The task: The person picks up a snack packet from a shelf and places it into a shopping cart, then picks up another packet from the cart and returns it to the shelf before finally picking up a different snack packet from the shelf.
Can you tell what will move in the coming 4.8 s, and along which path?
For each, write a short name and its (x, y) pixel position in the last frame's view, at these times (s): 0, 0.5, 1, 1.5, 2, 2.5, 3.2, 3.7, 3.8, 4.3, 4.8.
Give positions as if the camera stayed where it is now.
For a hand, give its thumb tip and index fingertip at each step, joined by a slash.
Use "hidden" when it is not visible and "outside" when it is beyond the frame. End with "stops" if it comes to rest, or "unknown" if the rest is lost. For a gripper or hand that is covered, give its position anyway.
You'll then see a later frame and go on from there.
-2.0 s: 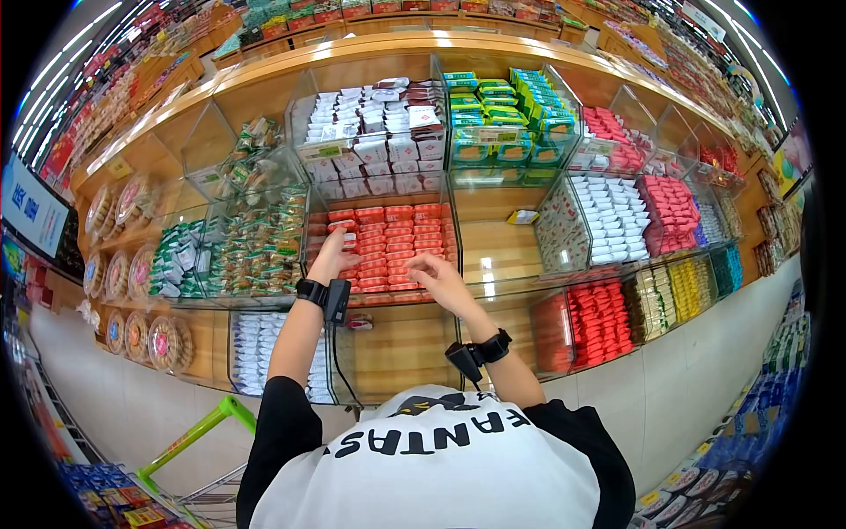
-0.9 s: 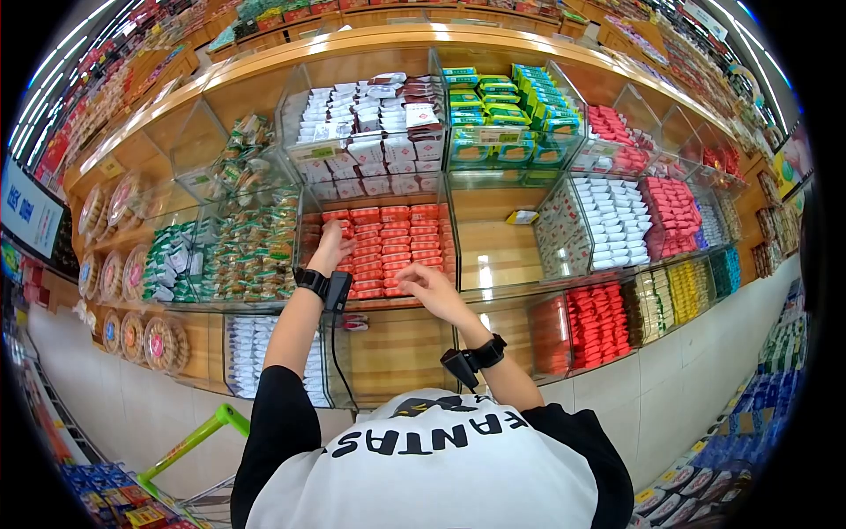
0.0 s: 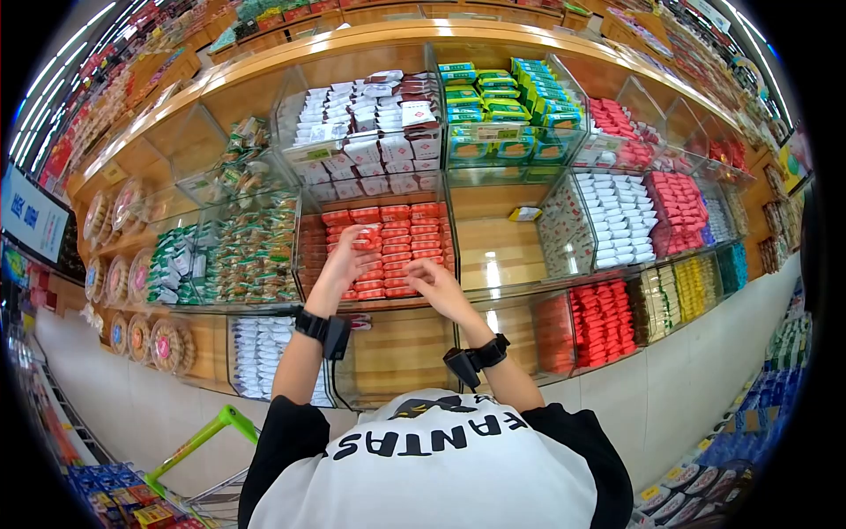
pair of red snack packets: (366, 239) (380, 276) (369, 326) (336, 367) (329, 382) (320, 398) (319, 426) (324, 451) (328, 457) (331, 471) (305, 500)
left hand: (355, 227)/(364, 224) (375, 300)/(388, 278) (362, 347)/(356, 313) (328, 386)/(300, 355) (318, 399)/(319, 395) (305, 412)/(304, 409) (299, 444)/(291, 432) (315, 470)/(299, 462) (321, 477)/(309, 473) (330, 488)/(314, 484) (305, 515)/(293, 514)
right hand: (409, 281)/(404, 270) (389, 309)/(388, 256) (380, 343)/(367, 304) (348, 380)/(334, 347) (342, 396)/(327, 366) (330, 410)/(319, 386) (324, 424)/(316, 409) (322, 442)/(317, 441) (322, 443)/(319, 443) (327, 462)/(301, 447) (303, 494)/(285, 479)

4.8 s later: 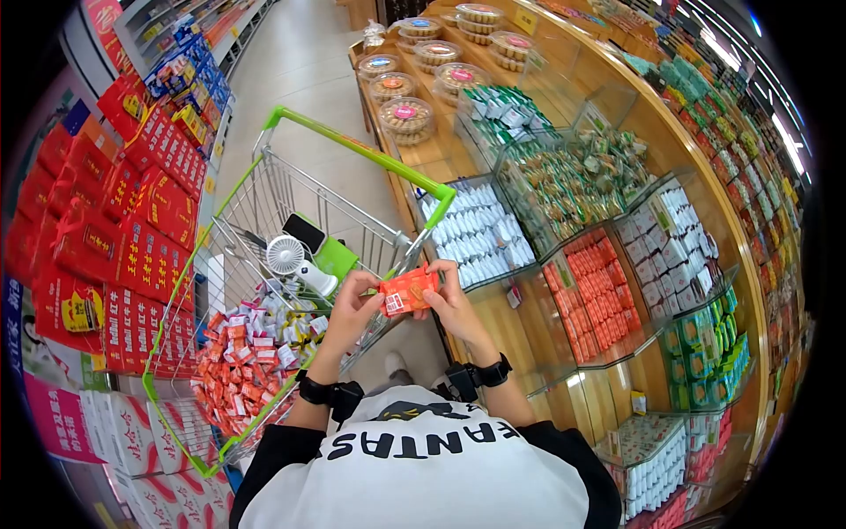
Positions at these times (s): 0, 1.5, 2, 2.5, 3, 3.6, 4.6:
pair of red snack packets: (408, 291) (223, 376) (239, 415) (229, 409) (213, 418) (239, 413) hidden
left hand: (382, 294)/(376, 280) (224, 396)/(216, 395) (238, 433)/(240, 430) (227, 425)/(230, 424) (212, 433)/(214, 433) (243, 431)/(243, 427) (237, 421)/(236, 413)
right hand: (422, 289)/(427, 266) (225, 368)/(220, 352) (230, 405)/(234, 394) (223, 402)/(226, 389) (210, 408)/(211, 400) (232, 404)/(226, 391) (229, 405)/(225, 407)

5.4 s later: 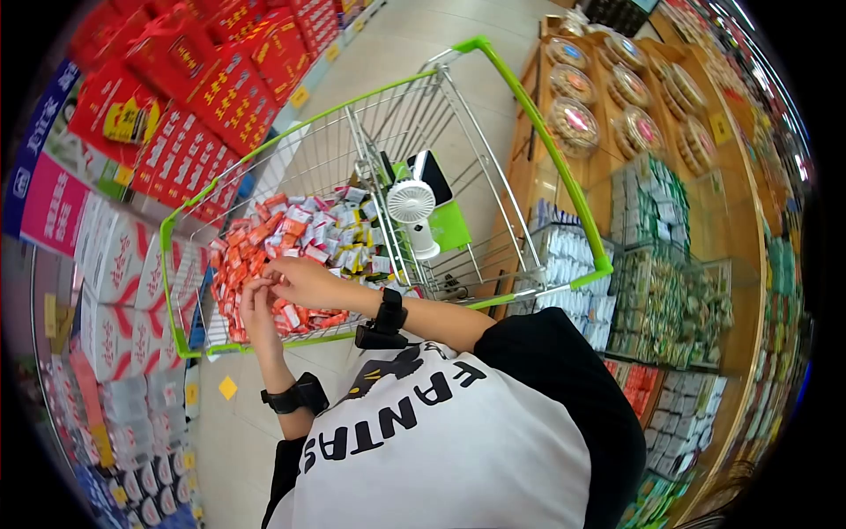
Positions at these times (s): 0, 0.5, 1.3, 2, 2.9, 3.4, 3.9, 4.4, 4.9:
left hand: (262, 282)/(268, 278) (303, 271)/(305, 261) (366, 294)/(374, 290) (531, 373)/(535, 374) (607, 422)/(607, 422) (605, 434)/(605, 436) (639, 439)/(636, 441) (645, 444)/(644, 443) (621, 443)/(621, 441)
right hand: (274, 285)/(272, 275) (305, 258)/(309, 252) (381, 294)/(381, 289) (542, 377)/(538, 372) (609, 426)/(607, 423) (604, 439)/(602, 436) (615, 472)/(614, 469) stops

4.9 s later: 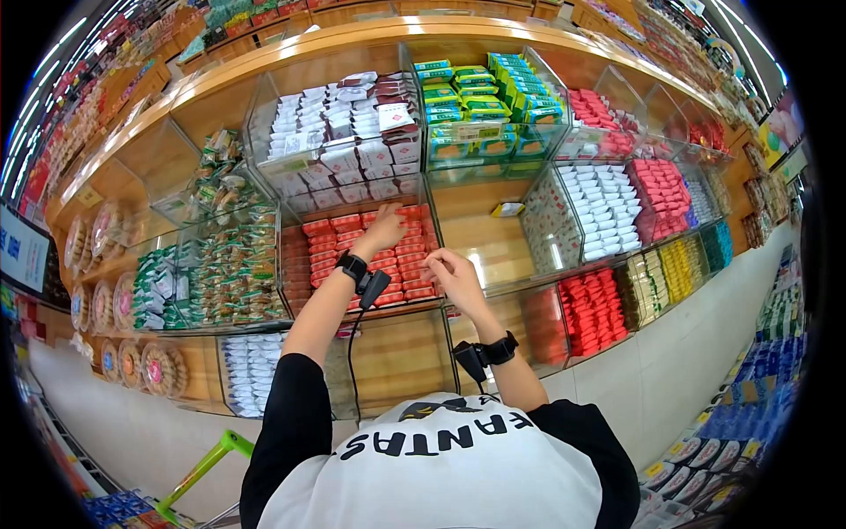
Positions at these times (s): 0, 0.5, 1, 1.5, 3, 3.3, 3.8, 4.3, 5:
red snack packet: (393, 212) (395, 216) (409, 223) (408, 257) (410, 258) (410, 260) (405, 289) (400, 330) (397, 390)
red snack packet: hidden hidden hidden hidden (377, 218) (394, 216) (398, 276) (399, 321) (393, 384)
left hand: (404, 223)/(404, 218) (410, 228)/(403, 231) (396, 231)/(400, 231) (390, 230)/(398, 232) (384, 234)/(385, 224) (389, 226)/(399, 219) (393, 287)/(403, 264) (390, 334)/(382, 303) (384, 381)/(378, 359)
right hand: (431, 259)/(427, 262) (431, 257)/(428, 259) (430, 258)/(430, 235) (420, 264)/(428, 254) (420, 266)/(426, 254) (418, 268)/(426, 253) (412, 284)/(411, 269) (411, 324)/(413, 290) (406, 393)/(392, 362)

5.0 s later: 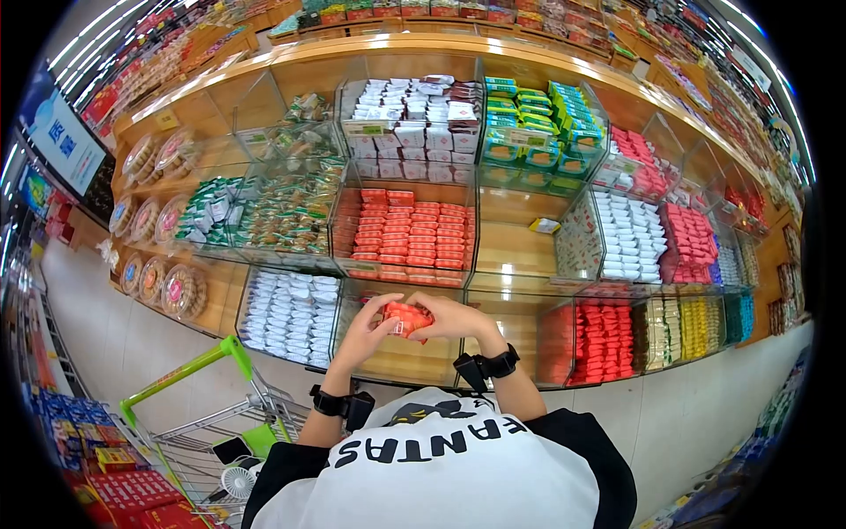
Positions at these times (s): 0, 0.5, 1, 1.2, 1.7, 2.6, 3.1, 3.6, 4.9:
red snack packet: (407, 320) (391, 335) (359, 399) (356, 413) (344, 414) outside outside outside outside
red snack packet: (406, 312) (388, 329) (354, 394) (351, 409) (339, 410) outside outside outside hidden
left hand: (398, 317)/(398, 295) (384, 343)/(382, 323) (353, 406)/(346, 392) (352, 420)/(344, 409) (338, 420)/(330, 406) outside outside outside outside
right hand: (413, 337)/(409, 308) (397, 347)/(384, 317) (368, 403)/(344, 388) (367, 416)/(343, 404) (352, 420)/(331, 401) outside outside outside outside

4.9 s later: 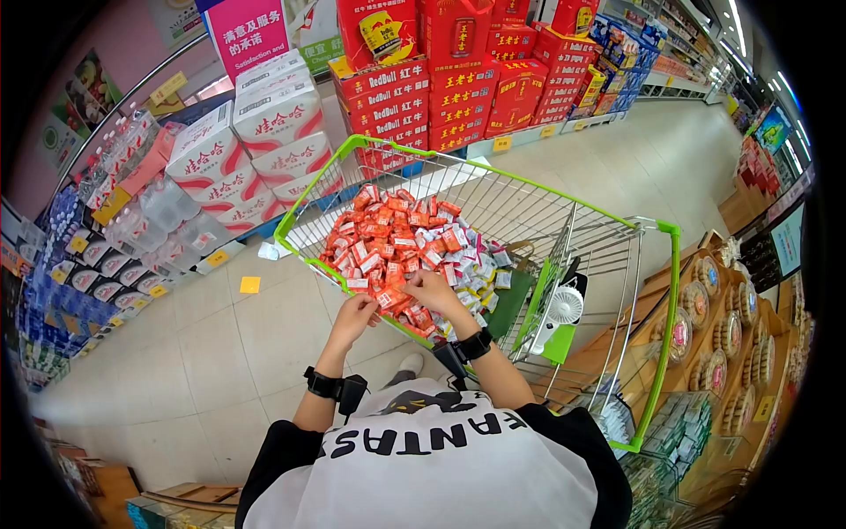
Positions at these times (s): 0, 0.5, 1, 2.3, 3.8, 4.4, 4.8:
red snack packet: (393, 298) (375, 249) hidden hidden hidden hidden hidden
left hand: (376, 298)/(377, 303) (367, 269)/(369, 263) (365, 294)/(374, 292) (485, 297)/(491, 298) (503, 473)/(504, 477) outside outside
right hand: (401, 283)/(414, 286) (388, 269)/(397, 233) (391, 305)/(392, 298) (520, 307)/(522, 293) (523, 503)/(529, 498) outside outside

